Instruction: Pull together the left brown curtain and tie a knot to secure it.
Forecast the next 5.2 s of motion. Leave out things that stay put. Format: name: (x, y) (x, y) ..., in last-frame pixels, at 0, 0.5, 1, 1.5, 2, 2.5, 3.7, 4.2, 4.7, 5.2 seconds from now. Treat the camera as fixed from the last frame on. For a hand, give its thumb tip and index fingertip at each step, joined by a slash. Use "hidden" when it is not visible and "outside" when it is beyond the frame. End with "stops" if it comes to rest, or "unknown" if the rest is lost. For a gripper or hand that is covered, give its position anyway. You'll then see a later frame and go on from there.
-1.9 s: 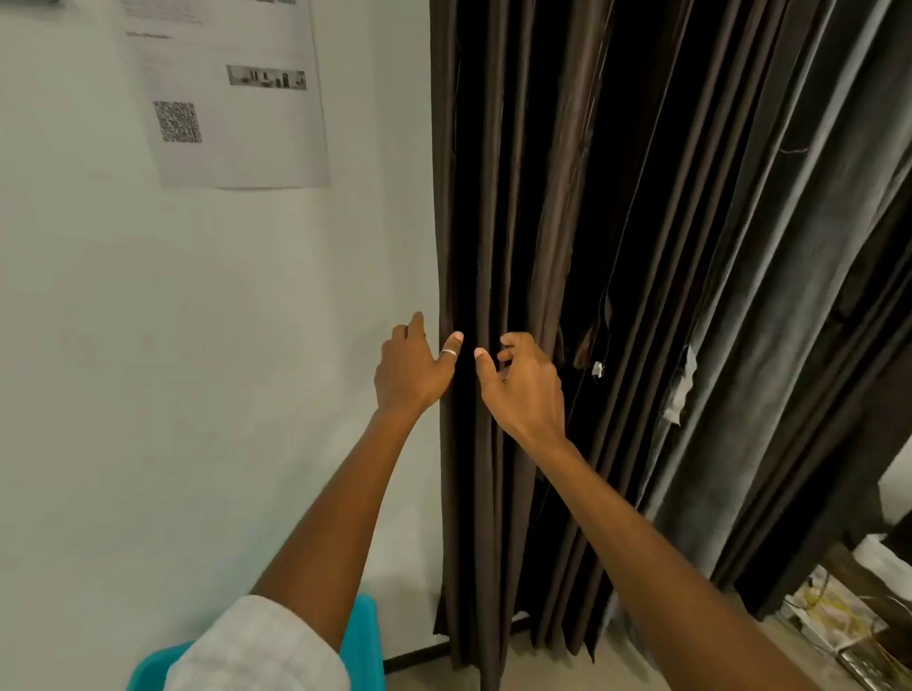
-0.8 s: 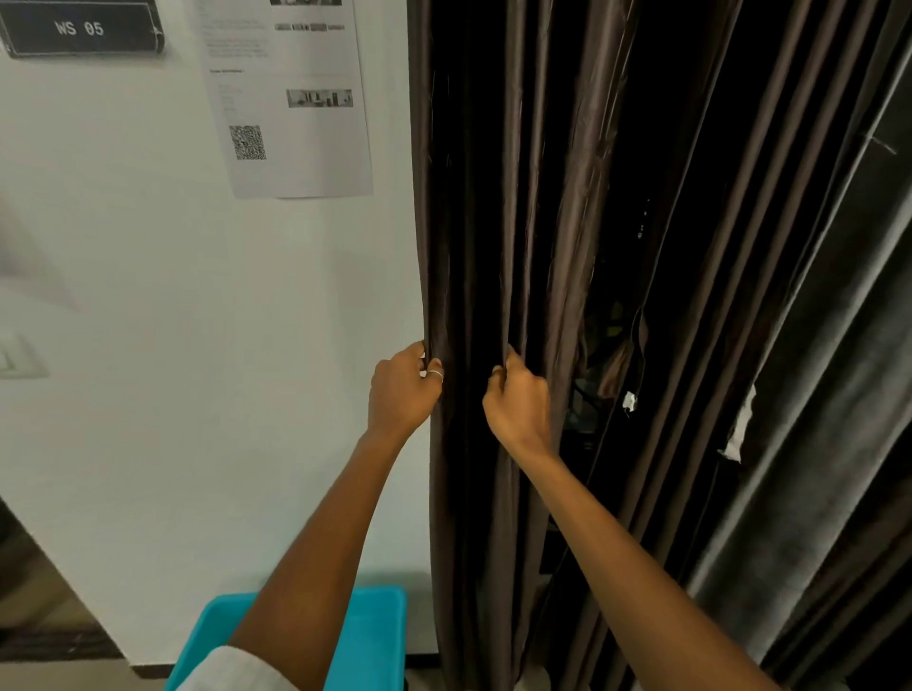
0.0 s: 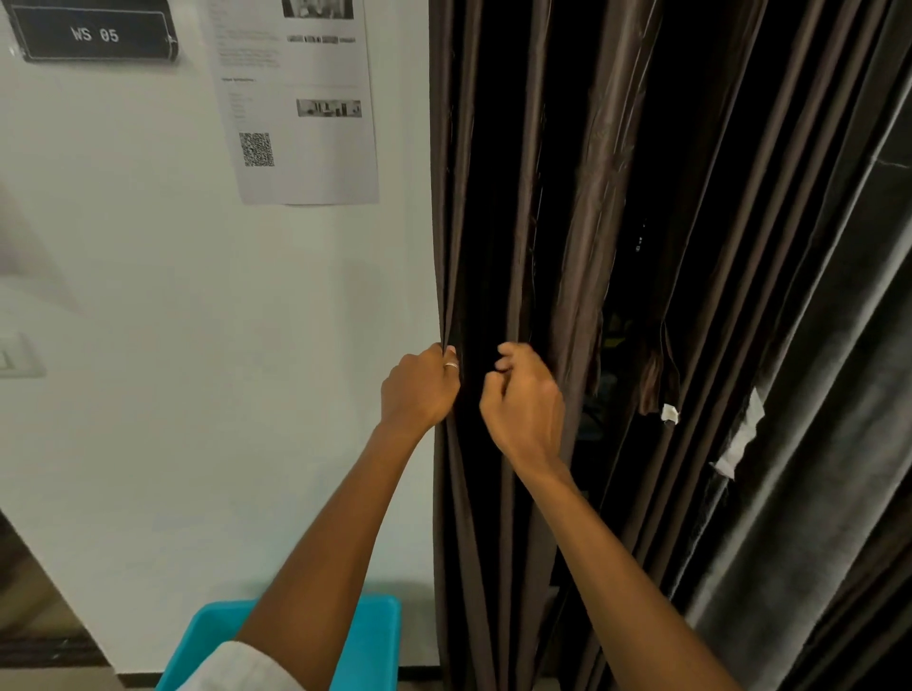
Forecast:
left hand: (448, 344)/(443, 374) (449, 346)/(444, 378) (462, 352)/(464, 383) (469, 340)/(465, 360) (466, 343)/(466, 377) (469, 342)/(467, 378) (491, 335)/(492, 357) (491, 338)/(494, 369) (505, 347)/(509, 350) (532, 419)/(532, 366)
right hand: (503, 372)/(505, 347) (520, 353)/(525, 364) (466, 376)/(474, 354) (461, 394)/(455, 384) (547, 324)/(607, 312) (530, 363)/(533, 344) (518, 378)/(511, 347) (521, 339)/(551, 319) (505, 325)/(505, 311) (511, 331)/(518, 320)

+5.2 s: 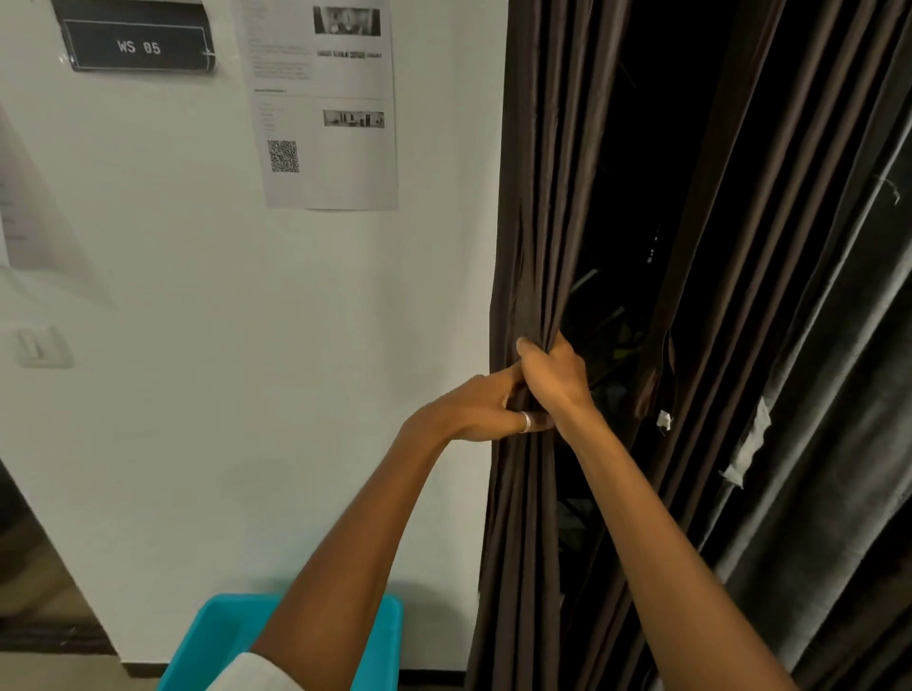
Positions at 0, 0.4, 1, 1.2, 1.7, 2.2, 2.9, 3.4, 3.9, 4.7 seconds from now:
brown curtain: (524, 321) (527, 324) (528, 320) (519, 318) (529, 319) (542, 318) (546, 318) (535, 321) (537, 314) (530, 310)
left hand: (541, 423)/(542, 371) (440, 309)/(449, 311) (480, 336)/(492, 352) (461, 328)/(468, 352) (500, 334)/(488, 346) (529, 325)/(499, 371) (570, 330)/(515, 372) (520, 313)/(515, 366) (527, 325)/(535, 352) (540, 316)/(512, 365)
right hand: (523, 337)/(530, 326) (531, 339)/(535, 332) (534, 345)/(528, 337) (527, 331)/(536, 332) (534, 343)/(552, 348) (531, 340)/(538, 351) (533, 333)/(558, 342) (569, 344)/(555, 332) (548, 332)/(546, 335) (537, 341)/(538, 340)

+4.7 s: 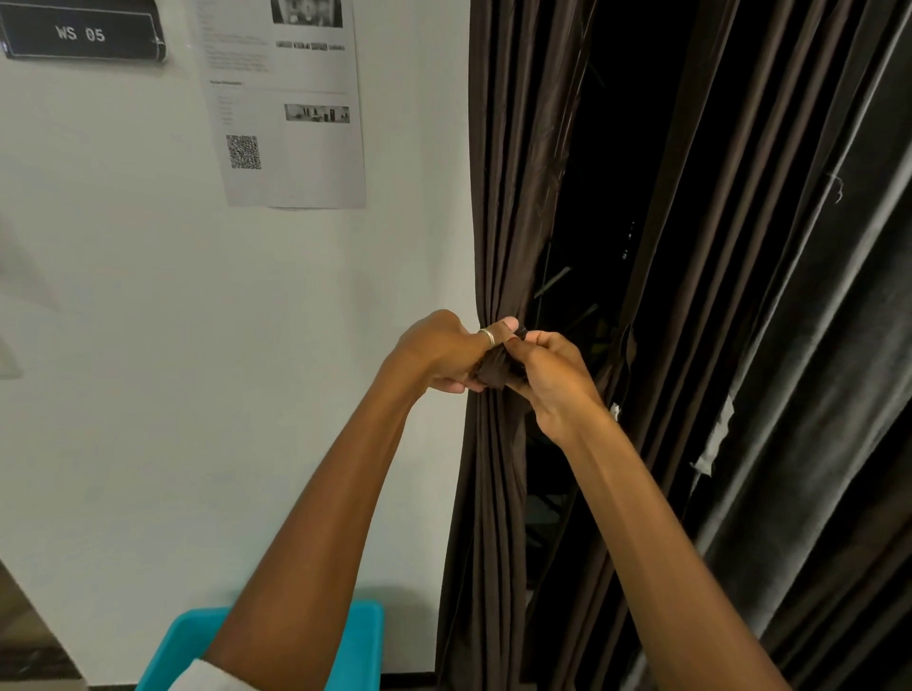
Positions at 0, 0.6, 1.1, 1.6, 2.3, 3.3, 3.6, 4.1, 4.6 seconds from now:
left hand: (511, 315)/(484, 366) (505, 322)/(505, 328) (485, 353)/(506, 331) (480, 358)/(491, 323) (485, 367)/(496, 334) (481, 338)/(483, 317) (482, 333)/(489, 320) (486, 331)/(489, 320) (481, 340)/(479, 319)
right hand: (509, 341)/(511, 339) (494, 367)/(507, 339) (519, 361)/(514, 363) (510, 336)/(507, 328) (506, 314)/(527, 306) (490, 340)/(482, 325) (489, 331)/(494, 355) (486, 355)/(488, 343) (517, 345)/(515, 335)

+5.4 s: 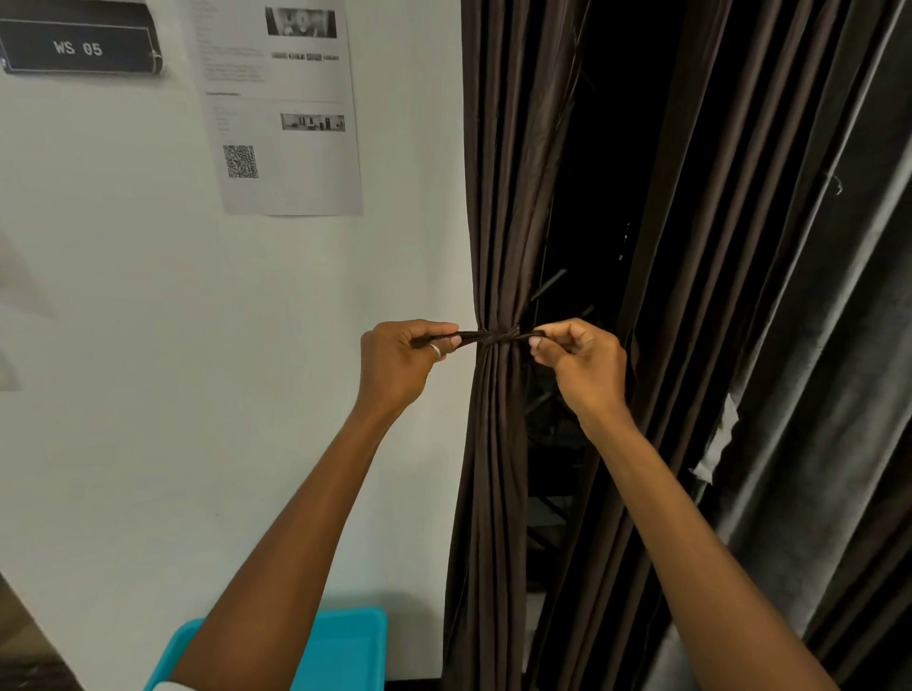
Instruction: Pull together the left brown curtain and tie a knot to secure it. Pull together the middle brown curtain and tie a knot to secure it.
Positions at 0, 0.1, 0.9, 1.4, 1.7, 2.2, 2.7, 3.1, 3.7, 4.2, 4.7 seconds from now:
brown curtain: (680, 349) (680, 349) (680, 349) (680, 349) (680, 349) (680, 349) (680, 349) (676, 319) (679, 315) stops
left hand: (451, 340)/(451, 325) (451, 340)/(452, 327) (458, 368)/(446, 366) (555, 405)/(557, 407) (633, 416)/(629, 415) (663, 379)/(653, 369) (637, 354)/(609, 343) (640, 345)/(623, 334) (658, 334)/(640, 352) (666, 345)/(657, 325) (657, 333)/(646, 336)
right hand: (538, 340)/(537, 334) (535, 341)/(533, 335) (544, 357)/(539, 348) (616, 370)/(606, 362) (693, 374)/(684, 366) (707, 369)/(698, 356) (664, 362)/(681, 344) (664, 348)/(686, 330) (660, 344)/(654, 344) (660, 355)/(646, 329) (642, 365)/(636, 329)

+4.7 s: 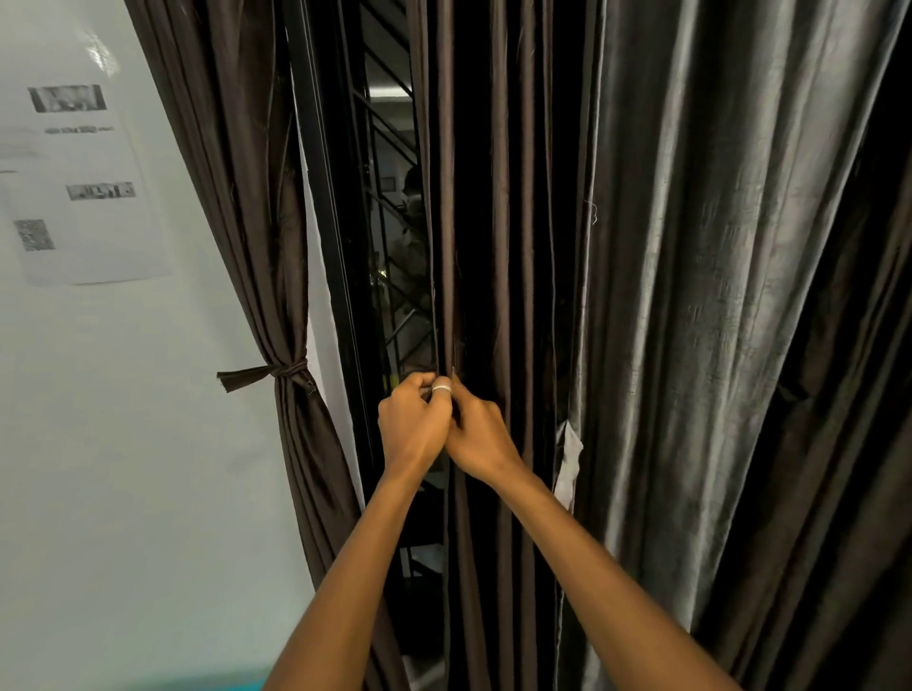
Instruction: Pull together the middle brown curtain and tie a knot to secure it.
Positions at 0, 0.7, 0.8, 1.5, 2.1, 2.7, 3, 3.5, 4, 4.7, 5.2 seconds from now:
brown curtain: (496, 356) (478, 357) (476, 355) (490, 358) (502, 358) (504, 359) (502, 359) (509, 363) (507, 363) (492, 363) (492, 361)
left hand: (443, 377)/(444, 379) (404, 374)/(409, 405) (405, 375)/(410, 406) (451, 367)/(441, 412) (448, 372)/(449, 409) (454, 375)/(456, 411) (467, 380)/(478, 411) (477, 377)/(485, 410) (470, 377)/(473, 415) (483, 384)/(495, 414) (499, 372)/(490, 409)
right hand: (435, 411)/(437, 372) (477, 386)/(512, 363) (480, 389)/(502, 356) (444, 407)/(436, 376) (515, 383)/(541, 356) (499, 394)/(494, 367) (478, 403)/(476, 367) (482, 427)/(477, 374) (539, 378)/(563, 343) (488, 405)/(486, 366) (484, 423)/(480, 407)

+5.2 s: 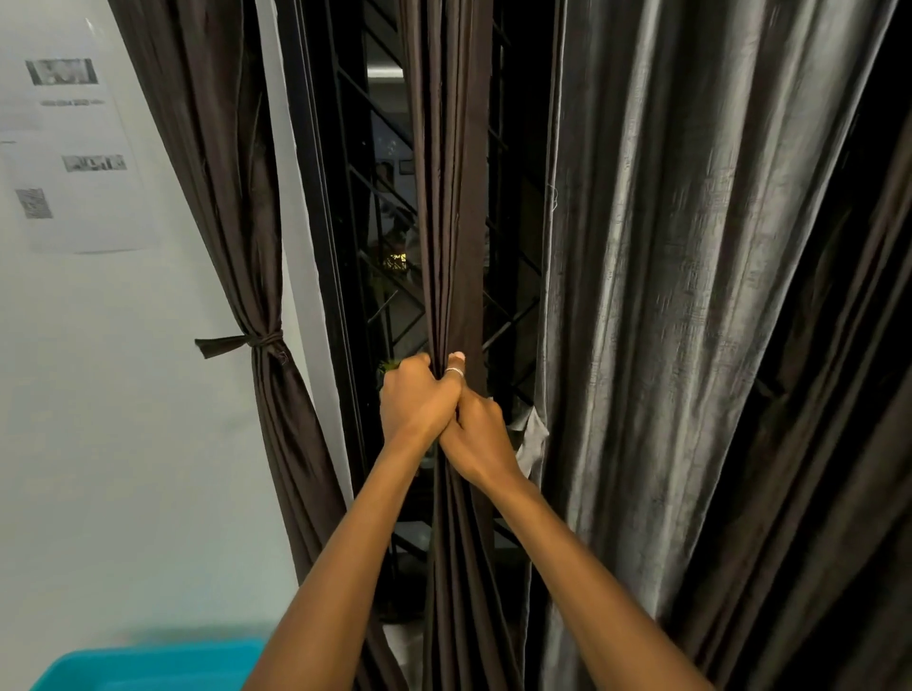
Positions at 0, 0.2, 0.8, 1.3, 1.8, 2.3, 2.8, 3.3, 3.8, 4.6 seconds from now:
left hand: (455, 352)/(442, 387) (432, 354)/(433, 386) (425, 351)/(429, 371) (420, 354)/(435, 345) (436, 345)/(422, 374) (466, 351)/(443, 358) (460, 375)/(471, 366) (465, 338)/(455, 371) (465, 347)/(470, 365) (479, 340)/(468, 358)
right hand: (440, 401)/(440, 386) (442, 401)/(434, 357) (480, 353)/(454, 340) (475, 344)/(455, 352) (508, 350)/(491, 353) (506, 342)/(499, 339) (474, 349)/(477, 339) (468, 377)/(464, 347) (451, 379)/(481, 339) (469, 390)/(469, 388)

